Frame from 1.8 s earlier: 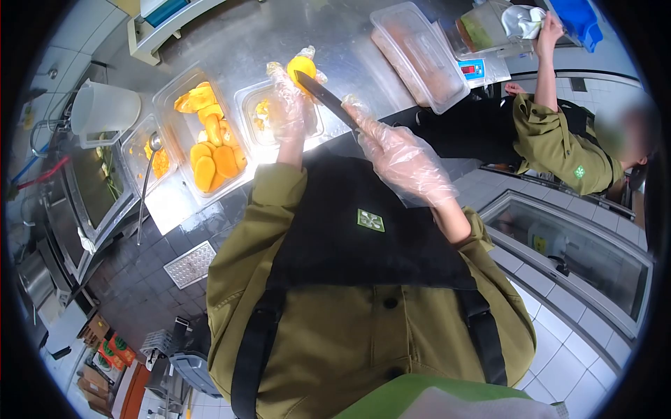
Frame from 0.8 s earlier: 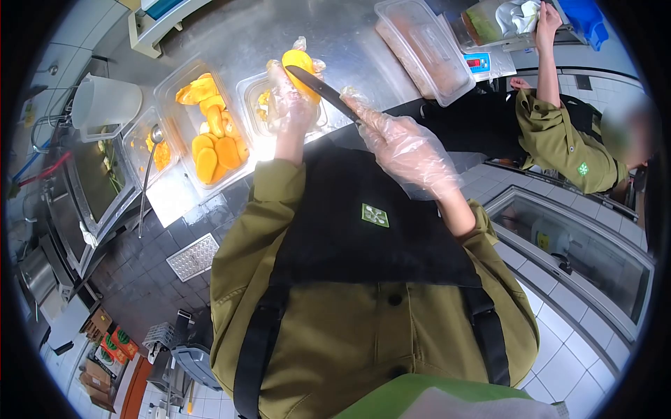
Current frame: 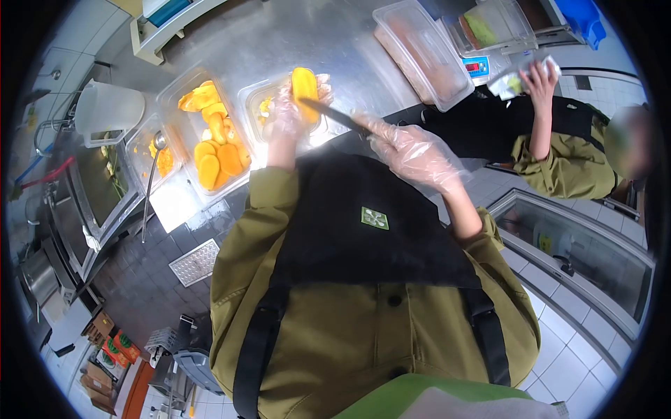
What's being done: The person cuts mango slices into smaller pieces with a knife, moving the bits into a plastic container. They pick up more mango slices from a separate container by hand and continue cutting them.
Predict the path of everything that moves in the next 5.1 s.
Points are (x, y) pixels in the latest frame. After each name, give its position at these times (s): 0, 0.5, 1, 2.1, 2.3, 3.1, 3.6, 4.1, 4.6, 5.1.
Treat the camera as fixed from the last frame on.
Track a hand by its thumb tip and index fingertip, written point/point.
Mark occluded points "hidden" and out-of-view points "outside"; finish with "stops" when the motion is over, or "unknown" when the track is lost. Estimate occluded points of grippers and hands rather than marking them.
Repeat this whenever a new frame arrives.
dark-bladed kitchen knife: (342, 118) (320, 93) (320, 92) (320, 92) (318, 92) (317, 95) (312, 102) (310, 106) (316, 79) (311, 82)
large peeled mango piece: (305, 91) (312, 86) (313, 83) (321, 80) (314, 81) (326, 78) (313, 79) (309, 80) stops
left hand: (285, 79)/(309, 75) (286, 74)/(311, 64) (283, 75)/(310, 61) (284, 74)/(319, 67) (323, 93)/(305, 83) (316, 95)/(297, 83) (308, 105)/(294, 95) (304, 108)/(294, 99) (294, 113)/(292, 105) (289, 115)/(292, 108)
right hand: (380, 143)/(363, 120) (353, 127)/(339, 110) (347, 124)/(340, 112) (349, 124)/(342, 115) (348, 124)/(341, 115) (345, 131)/(340, 120) (341, 131)/(331, 114) (342, 131)/(325, 112) (347, 110)/(341, 100) (343, 119)/(333, 103)

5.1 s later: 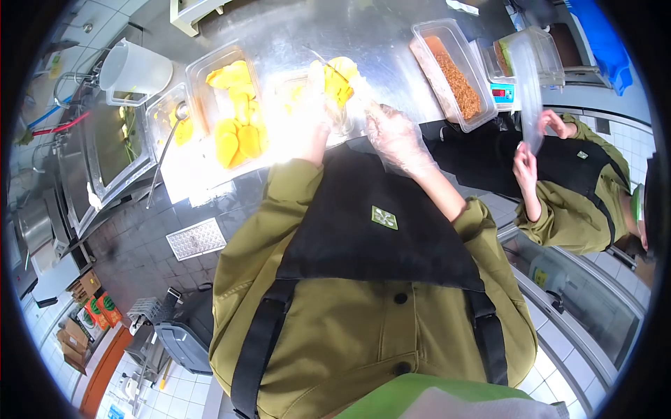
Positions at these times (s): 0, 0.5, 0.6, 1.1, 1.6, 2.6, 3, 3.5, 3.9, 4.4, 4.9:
dark-bladed kitchen knife: (344, 80) (343, 84) (344, 78) (342, 78) (341, 77) (346, 78) (342, 75) (354, 66) (329, 50) (296, 70) (313, 97)
large peeled mango piece: (339, 81) (339, 79) (337, 78) (334, 78) (335, 82) (338, 86) (333, 86) (336, 80) (318, 83) (311, 101) (298, 108)
left hand: (317, 108)/(320, 101) (315, 98)/(324, 93) (314, 85)/(326, 80) (311, 63)/(333, 60) (315, 58)/(338, 57) (318, 68)/(327, 63) (314, 83)/(321, 78) (313, 90)/(318, 85) (299, 99)/(299, 93) (308, 106)/(299, 97) (293, 113)/(287, 109)
right hand: (369, 120)/(362, 103) (365, 118)/(360, 105) (367, 114)/(362, 104) (364, 112)/(358, 100) (363, 109)/(356, 97) (364, 106)/(357, 92) (365, 108)/(354, 90) (351, 94)/(352, 84) (325, 81)/(320, 72) (318, 93)/(306, 85) (344, 109)/(319, 98)

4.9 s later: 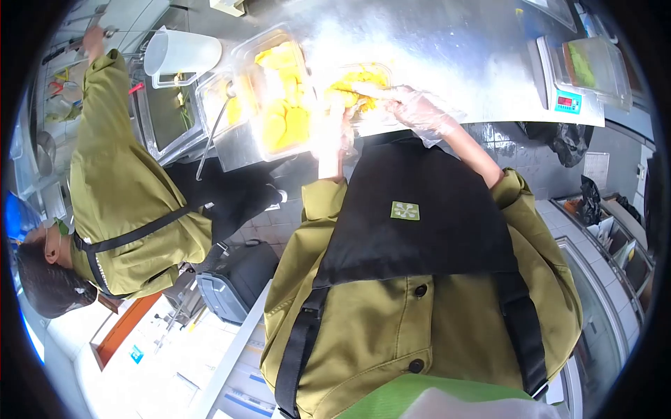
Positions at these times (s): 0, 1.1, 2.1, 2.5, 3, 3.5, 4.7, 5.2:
dark-bladed kitchen knife: (354, 90) (352, 82) (348, 78) (343, 79) (347, 77) (359, 73) (359, 82) (355, 87)
left hand: (338, 101)/(333, 95) (347, 113)/(333, 104) (333, 110)/(333, 102) (334, 99)/(339, 90) (348, 110)/(340, 100) (341, 112)/(337, 98) (339, 104)/(343, 95) (342, 109)/(343, 95)
right hand: (387, 105)/(361, 91) (375, 106)/(366, 93) (378, 98)/(358, 81) (379, 103)/(354, 81) (372, 101)/(361, 79) (382, 105)/(368, 76) (389, 112)/(372, 85) (389, 113)/(372, 85)

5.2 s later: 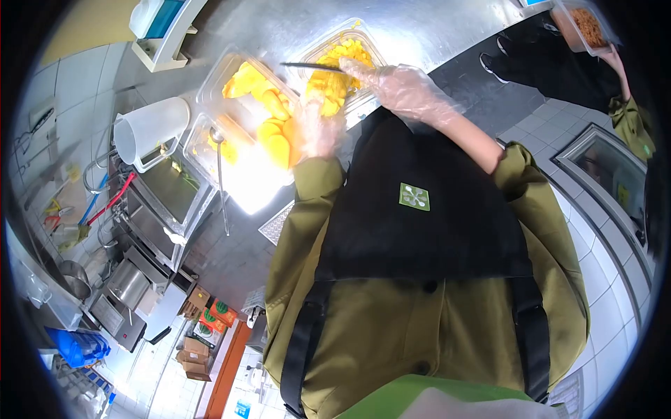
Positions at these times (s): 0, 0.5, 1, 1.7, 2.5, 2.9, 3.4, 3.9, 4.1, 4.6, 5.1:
dark-bladed kitchen knife: (332, 69) (335, 62) (338, 47) (346, 69) (341, 67) (336, 79) (336, 79) (337, 94) (337, 91) (338, 73) (345, 70)
left hand: (332, 98)/(325, 84) (310, 96)/(316, 89) (302, 81)/(311, 73) (343, 94)/(327, 90) (339, 114)/(333, 104) (328, 106)/(324, 102) (333, 101)/(328, 96) (340, 100)/(328, 103) (339, 103)/(328, 103) (333, 113)/(326, 100) (342, 108)/(334, 105)
right hand: (381, 78)/(348, 59) (372, 84)/(347, 59) (343, 82)/(341, 76) (390, 84)/(360, 69) (387, 83)/(357, 67) (387, 85)/(352, 74) (393, 80)/(356, 70) (392, 93)/(354, 86) (391, 91)/(354, 84) (390, 88)/(360, 73) (386, 96)/(359, 77)

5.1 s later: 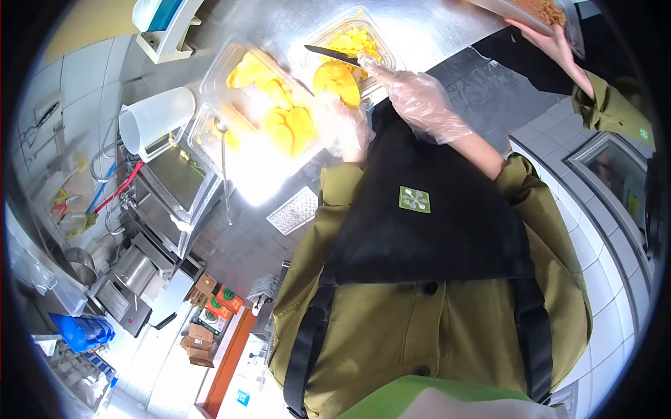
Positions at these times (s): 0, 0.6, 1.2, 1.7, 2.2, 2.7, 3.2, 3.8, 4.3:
dark-bladed kitchen knife: (349, 60) (335, 74) (355, 64) (353, 70) (415, 67) (402, 67) (350, 81) (359, 78) (365, 70)
large peeled mango piece: (335, 83) (324, 86) (264, 91) hidden hidden hidden hidden hidden hidden
peeled mango slice: hidden hidden hidden hidden hidden (278, 94) (288, 74) (314, 47) (314, 49)
left hand: (346, 99)/(338, 95) (332, 105)/(317, 94) (267, 95)/(258, 93) (376, 83)/(373, 74) (268, 78)/(268, 88) (286, 90)/(273, 92) (274, 72)/(269, 58) (277, 47)/(306, 16) (272, 52)/(306, 19)
right hand: (393, 87)/(364, 67) (391, 88)/(355, 74) (400, 82)/(373, 62) (393, 75)/(388, 49) (445, 83)/(447, 63) (433, 89)/(428, 67) (403, 112)/(383, 84) (415, 123)/(389, 85) (438, 128)/(404, 79)

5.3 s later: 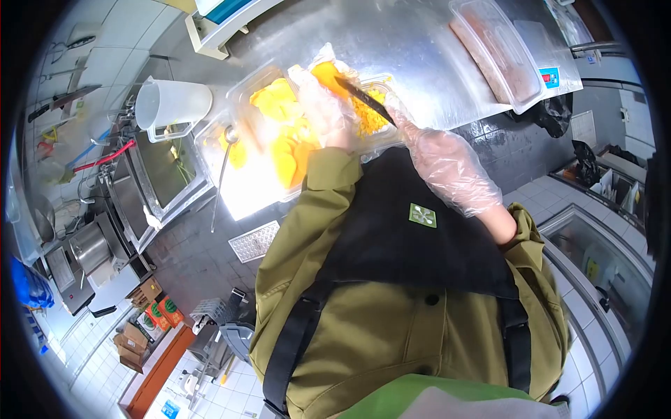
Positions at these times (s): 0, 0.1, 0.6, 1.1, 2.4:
dark-bladed kitchen knife: (376, 106) (381, 111) (393, 83) (396, 97) (395, 98)
peeled mango slice: (330, 79) (330, 77) (343, 71) (334, 78) (272, 149)
left hand: (305, 76)/(324, 70) (307, 74)/(322, 70) (325, 61)/(336, 55) (239, 230)/(249, 219) (247, 141)/(259, 133)
right hand: (425, 147)/(401, 112) (427, 144)/(402, 111) (439, 120)/(416, 81) (443, 125)/(415, 92) (407, 125)/(407, 98)

